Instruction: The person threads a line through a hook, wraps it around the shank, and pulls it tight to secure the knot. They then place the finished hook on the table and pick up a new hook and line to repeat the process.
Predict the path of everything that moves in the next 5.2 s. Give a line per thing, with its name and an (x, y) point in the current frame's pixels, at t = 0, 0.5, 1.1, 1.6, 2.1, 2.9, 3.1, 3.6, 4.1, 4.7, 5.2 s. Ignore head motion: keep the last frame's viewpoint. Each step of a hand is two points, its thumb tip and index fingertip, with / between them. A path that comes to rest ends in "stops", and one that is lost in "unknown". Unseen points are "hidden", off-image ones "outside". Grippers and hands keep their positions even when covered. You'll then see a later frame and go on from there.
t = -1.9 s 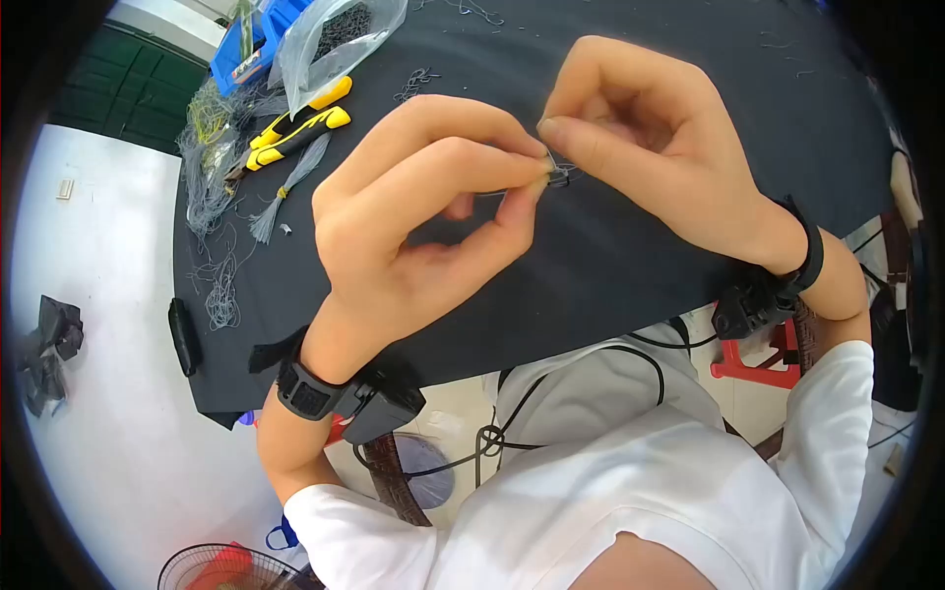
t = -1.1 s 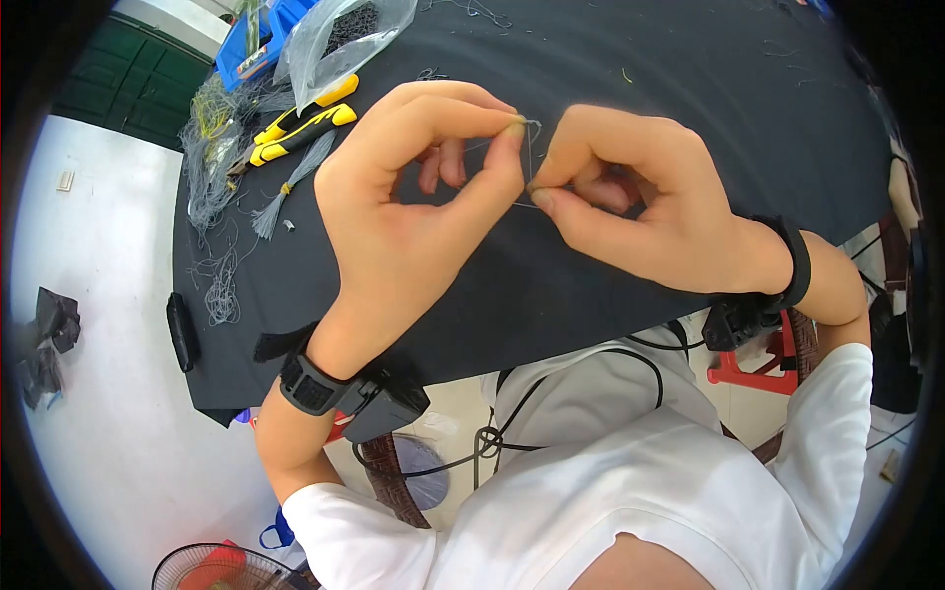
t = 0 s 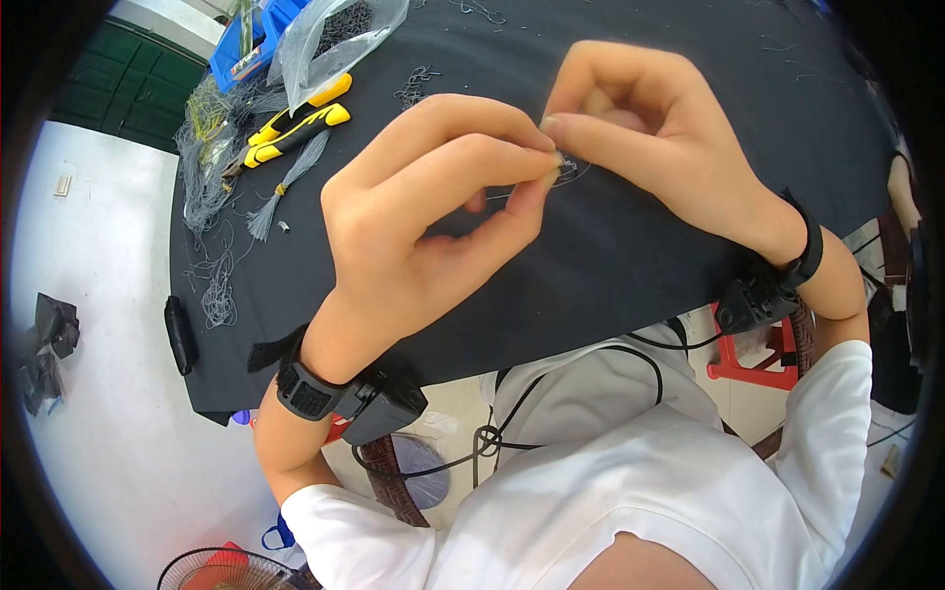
small metal fishing hook: (567, 165) (551, 152) (531, 128) (551, 162) (571, 172) (525, 115) (542, 143) (569, 160) stops
thin gray fishing line: (505, 195) (476, 175) (522, 164) (542, 147) (553, 146) (523, 157) (532, 145) (552, 119) (564, 190) (521, 208) (543, 150)
left hand: (516, 174)/(535, 161) (498, 158)/(510, 147) (486, 136)/(490, 120) (514, 176)/(517, 168) (504, 180)/(524, 167) (483, 136)/(486, 117) (510, 158)/(512, 147) (512, 175)/(531, 155) (495, 162)/(513, 139) (499, 159)/(506, 134) (509, 145)/(509, 126)
right hand: (559, 132)/(572, 140) (548, 162)/(558, 175) (538, 183)/(550, 185) (573, 142)/(562, 134) (551, 127)/(567, 133) (556, 199)/(562, 193) (575, 145)/(569, 138) (555, 88)/(568, 89) (532, 161)/(537, 173) (516, 172)/(523, 184) (553, 155)/(552, 146)

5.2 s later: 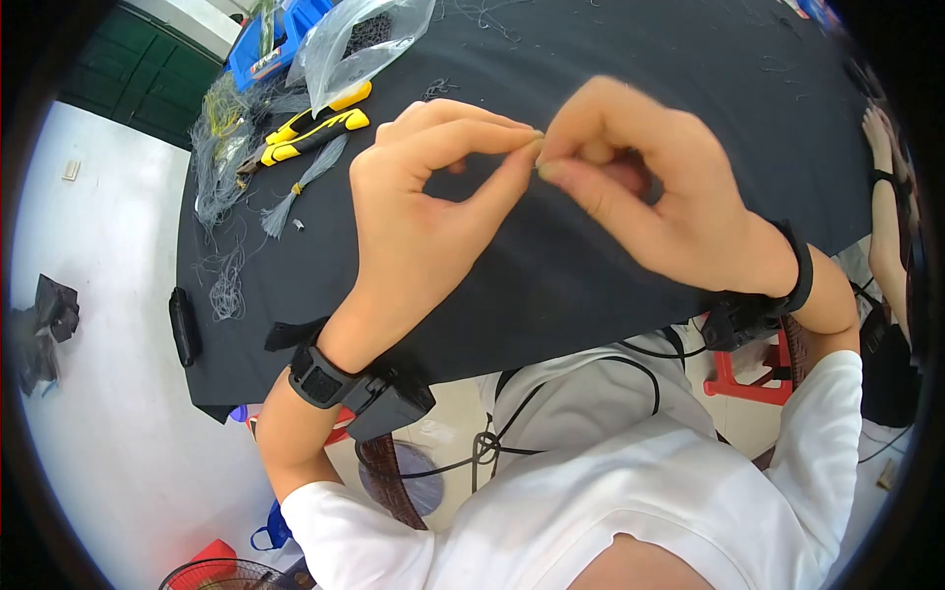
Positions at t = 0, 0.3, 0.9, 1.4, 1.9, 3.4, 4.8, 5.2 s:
small metal fishing hook: (575, 170) (577, 173) (571, 160) (552, 136) (591, 173) (472, 81) (540, 163) (533, 156)
thin gray fishing line: (555, 165) (567, 135) (546, 192) (541, 166) (577, 135) (494, 172) (484, 157) (477, 150)
left hand: (524, 158)/(526, 141) (537, 182)/(551, 163) (525, 169)/(535, 148) (522, 158)/(524, 137) (539, 184)/(559, 164) (435, 92)/(466, 81) (508, 158)/(505, 147) (492, 151)/(488, 139)
right hand: (565, 169)/(564, 161) (576, 101)/(581, 98) (545, 160)/(552, 174) (560, 198)/(567, 196) (580, 109)/(592, 102) (523, 231)/(539, 233) (552, 178)/(556, 191) (550, 173)/(558, 183)

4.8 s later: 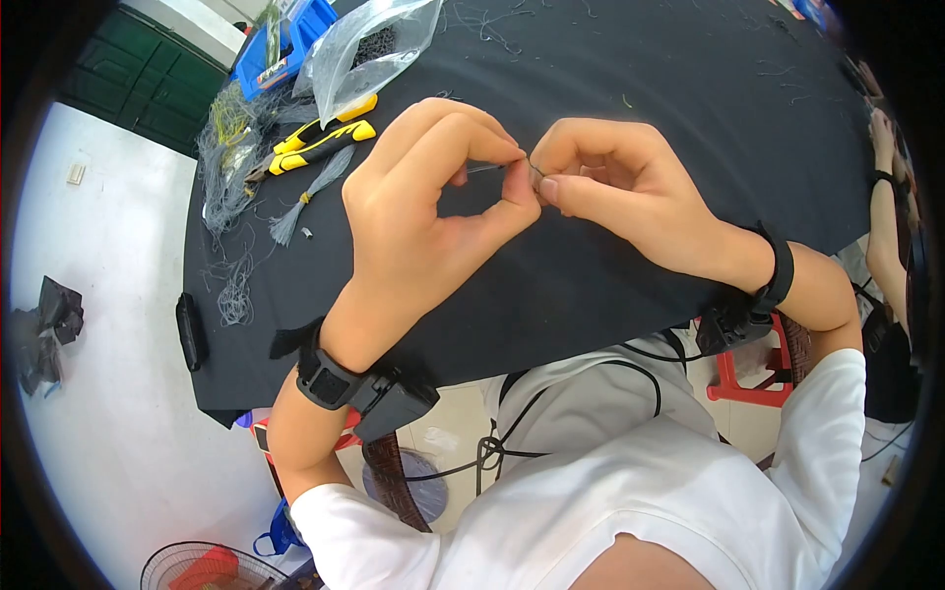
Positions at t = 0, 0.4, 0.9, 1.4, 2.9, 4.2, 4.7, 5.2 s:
small metal fishing hook: (539, 173) (533, 166) (544, 174) (551, 172) (482, 101) (537, 163) (538, 159) (533, 145)
thin gray fishing line: (486, 168) (480, 161) (485, 142) (437, 126) (515, 110) (544, 191) (527, 157) (521, 145)
left hand: (509, 169)/(506, 158) (494, 162)/(489, 151) (425, 121)/(401, 113) (293, 98)/(272, 106) (459, 119)/(464, 93) (502, 173)/(529, 142) (496, 164)/(508, 149) (491, 159)/(500, 137)
right hand: (551, 187)/(555, 199) (549, 182)/(556, 192) (555, 188)/(563, 200) (569, 185)/(564, 187) (597, 85)/(564, 82) (561, 168)/(546, 174) (556, 160)/(546, 182) (550, 158)/(539, 172)

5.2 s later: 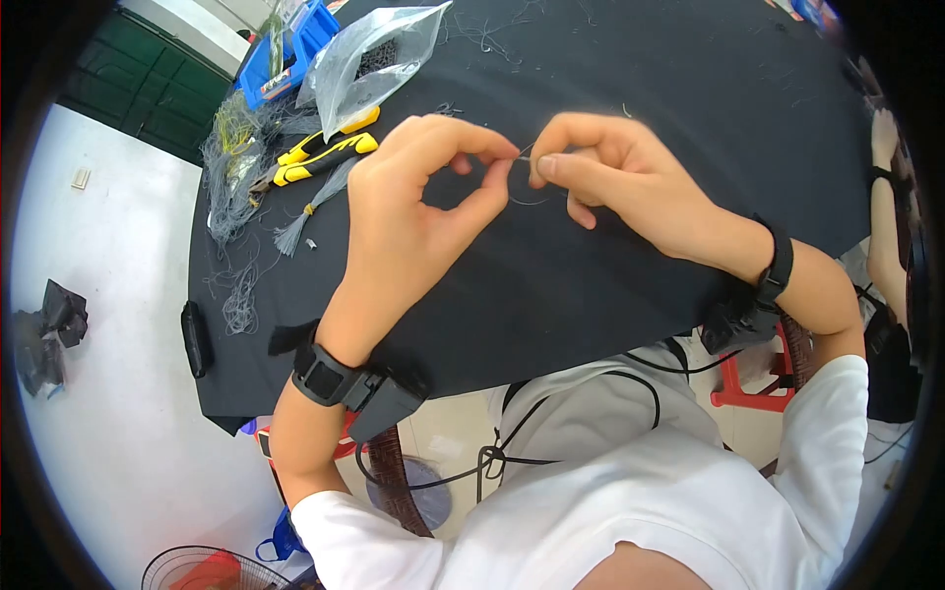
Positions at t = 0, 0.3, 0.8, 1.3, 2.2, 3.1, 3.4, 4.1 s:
small metal fishing hook: (533, 159) (558, 131) hidden hidden hidden hidden hidden hidden
thin gray fishing line: (521, 159) (517, 127) (788, 63) (803, 31) (809, 15) hidden hidden hidden
thin gray fishing line: hidden hidden hidden hidden (799, 82) (799, 82) (790, 102) hidden
left hand: (492, 173)/(501, 152) (464, 148)/(465, 128) (543, 203)/(554, 192) (536, 215)/(548, 208) (525, 152)/(529, 172) (492, 172)/(503, 190) (493, 166)/(510, 183) (474, 128)/(506, 140)
right hand: (550, 172)/(540, 186) (567, 142)/(566, 156) (833, 53)/(818, 41) unknown

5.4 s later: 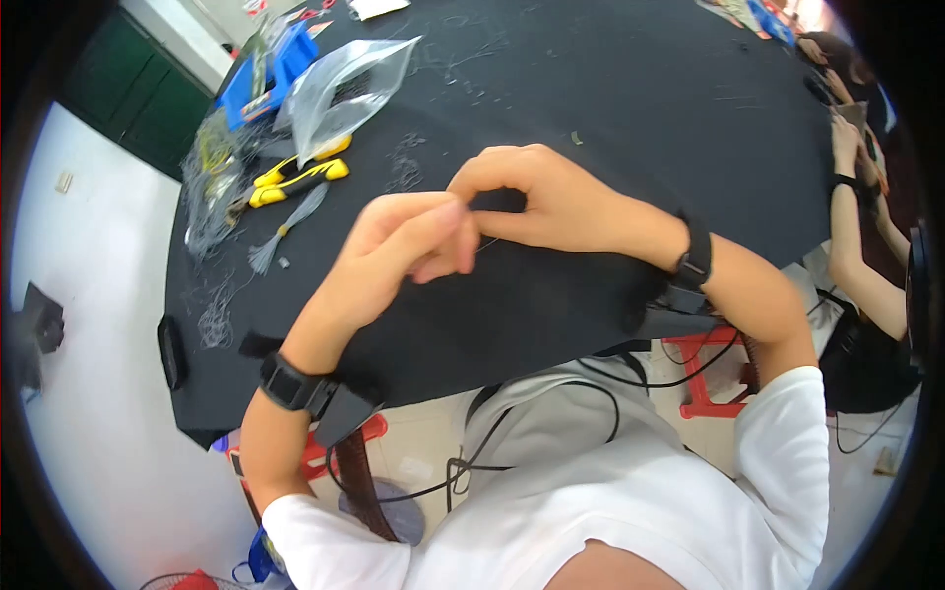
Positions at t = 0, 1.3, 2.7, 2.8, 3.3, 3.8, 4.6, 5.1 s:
small metal fishing hook: hidden (412, 192) (453, 182) (458, 187) (454, 181) (458, 176) (458, 180) (465, 189)
thin gray fishing line: (489, 243) (445, 174) (444, 213) (446, 213) (449, 211) (448, 211) (449, 211) (412, 208)
left hand: (456, 199)/(458, 262) (399, 199)/(393, 190) (442, 189)/(440, 157) (446, 191)/(444, 162) (437, 188)/(440, 170) (448, 193)/(443, 178) (444, 192)/(447, 181) (450, 197)/(449, 190)
right hand: (474, 227)/(456, 206) (488, 164)/(471, 139) (474, 200)/(461, 191) (470, 201)/(458, 196) (470, 190)/(460, 188) (477, 176)/(463, 167) (474, 185)/(465, 180) (474, 193)/(474, 191)

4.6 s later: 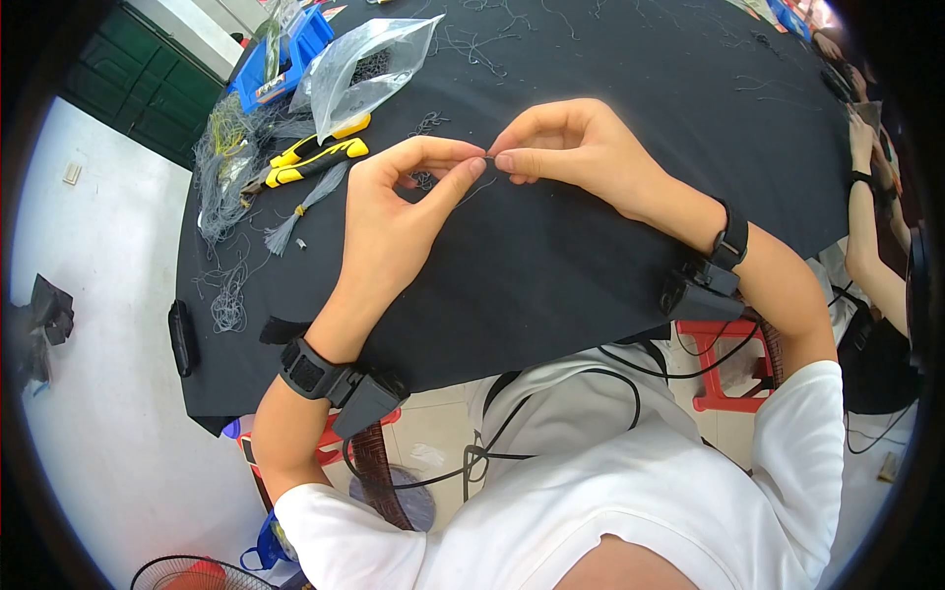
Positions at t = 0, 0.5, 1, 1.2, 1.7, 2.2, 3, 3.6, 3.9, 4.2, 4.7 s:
small metal fishing hook: (489, 156) (496, 166) (496, 163) (497, 161) (493, 163) (488, 159) (485, 164) (572, 268) (562, 263) (539, 219) (498, 176)
thin gray fishing line: (478, 189) (440, 185) (493, 170) (494, 170) (488, 182) (485, 184) (485, 185) (502, 167) (513, 155) (528, 111) (500, 139)
left hand: (475, 169)/(477, 158) (480, 174)/(479, 166) (485, 176)/(484, 167) (486, 172)/(486, 169) (481, 169)/(481, 168) (475, 164)/(476, 164) (473, 165)/(474, 163) (530, 264)/(544, 260) (524, 257)/(541, 251) (521, 217)/(520, 214) (473, 191)/(475, 176)
right hand: (506, 162)/(495, 157) (506, 170)/(506, 168) (508, 163)/(511, 164) (510, 163)/(510, 165) (504, 164)/(503, 165) (504, 159)/(497, 158) (506, 147)/(498, 153) (523, 155)/(467, 183) (544, 88)/(508, 96) (596, 34)/(571, 34) (536, 123)/(539, 135)

